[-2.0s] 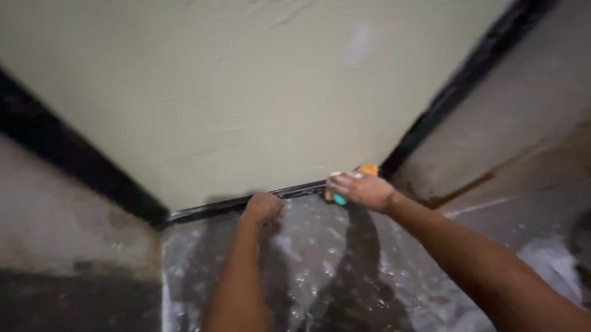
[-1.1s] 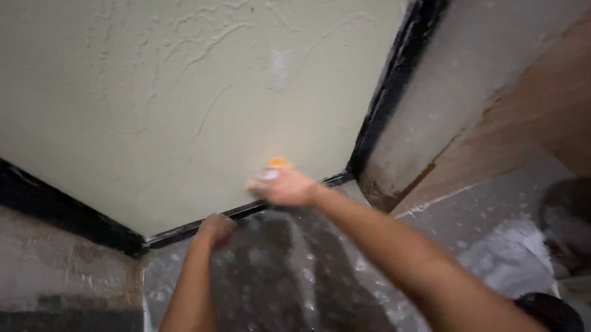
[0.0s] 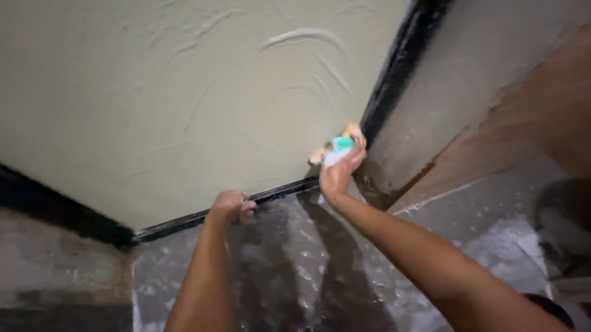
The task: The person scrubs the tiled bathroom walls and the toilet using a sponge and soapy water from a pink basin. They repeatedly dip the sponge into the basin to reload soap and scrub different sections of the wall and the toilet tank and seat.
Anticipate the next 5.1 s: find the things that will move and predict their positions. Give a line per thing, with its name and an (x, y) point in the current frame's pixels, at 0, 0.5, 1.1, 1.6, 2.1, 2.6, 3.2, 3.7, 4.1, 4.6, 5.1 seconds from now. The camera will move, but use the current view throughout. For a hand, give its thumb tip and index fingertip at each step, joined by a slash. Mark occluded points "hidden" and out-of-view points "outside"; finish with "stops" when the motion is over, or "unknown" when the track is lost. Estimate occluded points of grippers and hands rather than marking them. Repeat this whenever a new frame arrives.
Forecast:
orange and green scrubbing sponge: (338, 147) (305, 196) (148, 266) (233, 231) (370, 175) (357, 194) (588, 205) outside outside outside outside
left hand: (251, 203)/(253, 205) (208, 244)/(214, 248) (169, 270)/(177, 270) (207, 244)/(213, 245) (290, 200)/(295, 202) (330, 191)/(328, 193) (552, 176)/(545, 171) outside outside outside outside
right hand: (332, 156)/(352, 137) (298, 196)/(320, 192) (140, 285)/(155, 260) (227, 260)/(219, 258) (354, 185)/(352, 180) (357, 199)/(359, 194) (580, 205)/(581, 185) outside outside outside outside

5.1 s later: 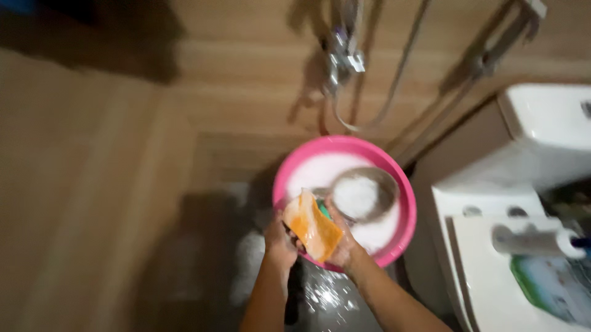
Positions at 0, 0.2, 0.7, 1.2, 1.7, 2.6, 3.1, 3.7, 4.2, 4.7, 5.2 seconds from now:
orange and green scrubbing sponge: (312, 225) (257, 219) outside hidden hidden hidden hidden hidden hidden hidden hidden
left hand: (280, 212)/(292, 218) (225, 207)/(236, 206) outside unknown
right hand: (332, 196)/(295, 211) (268, 187)/(241, 200) (0, 126)/outside unknown

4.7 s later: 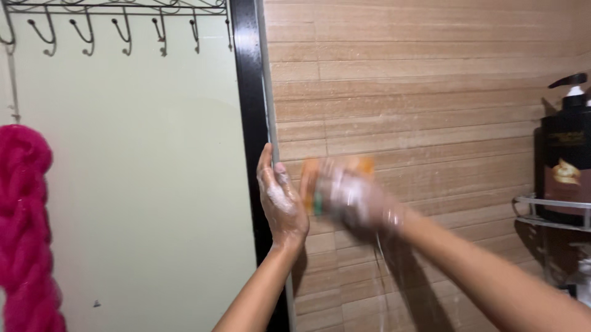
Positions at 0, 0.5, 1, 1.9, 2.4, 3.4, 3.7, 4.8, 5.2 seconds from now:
orange and green scrubbing sponge: (332, 183) (374, 139) (409, 105) (461, 87) (408, 91) (345, 22) (313, 84) (300, 190) (365, 225)
left hand: (279, 164)/(270, 147) (357, 152)/(338, 122) (379, 135)/(362, 104) (382, 140)/(372, 104) (302, 72)/(295, 40) (272, 47)/(258, 28) (296, 82)/(276, 54) (284, 201)/(269, 167) (310, 240)/(319, 204)
right hand: (336, 201)/(312, 195) (362, 155)/(360, 139) (394, 118)/(409, 94) (450, 71)/(470, 63) (406, 99)/(397, 87) (338, 29)/outside (293, 96)/(287, 82) (287, 219)/(281, 192) (354, 238)/(347, 219)

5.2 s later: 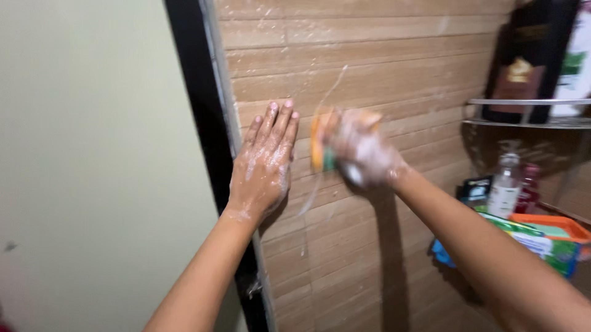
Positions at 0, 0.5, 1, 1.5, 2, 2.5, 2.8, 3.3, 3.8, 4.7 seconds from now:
orange and green scrubbing sponge: (337, 138) (416, 133) (450, 153) (444, 214) outside outside outside outside (463, 321) (282, 139)
left hand: (283, 154)/(293, 114) (338, 147)/(327, 101) (416, 175)/(426, 137) (439, 210)/(443, 186) outside outside outside outside (452, 304)/(450, 306) (262, 132)/(247, 91)
right hand: (325, 152)/(319, 133) (429, 145)/(432, 126) (439, 160)/(456, 147) (444, 215)/(449, 200) outside outside outside outside (467, 315)/(454, 310) (276, 159)/(279, 148)

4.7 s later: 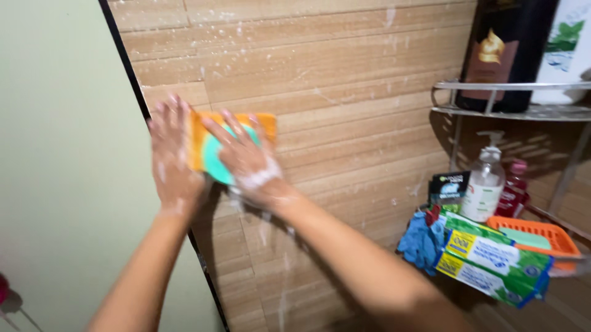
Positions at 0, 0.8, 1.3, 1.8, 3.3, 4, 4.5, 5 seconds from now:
orange and green scrubbing sponge: (230, 145) (371, 120) (400, 121) (327, 105) (236, 272) (378, 186) (379, 176) (391, 190)
left hand: (206, 139)/(184, 99) (264, 132)/(234, 96) (266, 134)/(238, 101) (244, 156)/(236, 124) (167, 262)/(151, 234) (284, 214)/(270, 185) (296, 215)/(277, 187) (295, 217)/(278, 188)
right hand: (226, 164)/(225, 155) (357, 128)/(383, 103) (393, 121)/(408, 105) (314, 112)/(329, 88) (224, 295)/(212, 280) (370, 179)/(387, 176) (373, 170)/(396, 159) (383, 189)/(407, 186)

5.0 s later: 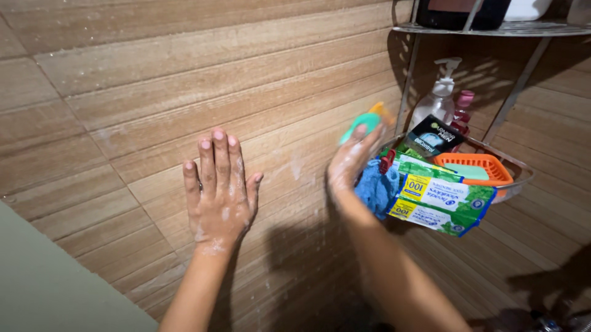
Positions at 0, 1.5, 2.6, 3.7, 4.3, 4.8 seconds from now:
orange and green scrubbing sponge: (368, 124) (181, 156) (290, 194) (345, 4) (138, 41) (68, 159)
left hand: (258, 172)/(230, 137) (95, 297)/(98, 260) (159, 267)/(137, 230) outside outside outside
right hand: (359, 124)/(383, 117) (173, 172)/(167, 158) (264, 186)/(284, 174) outside (103, 51)/outside (50, 163)/(21, 149)

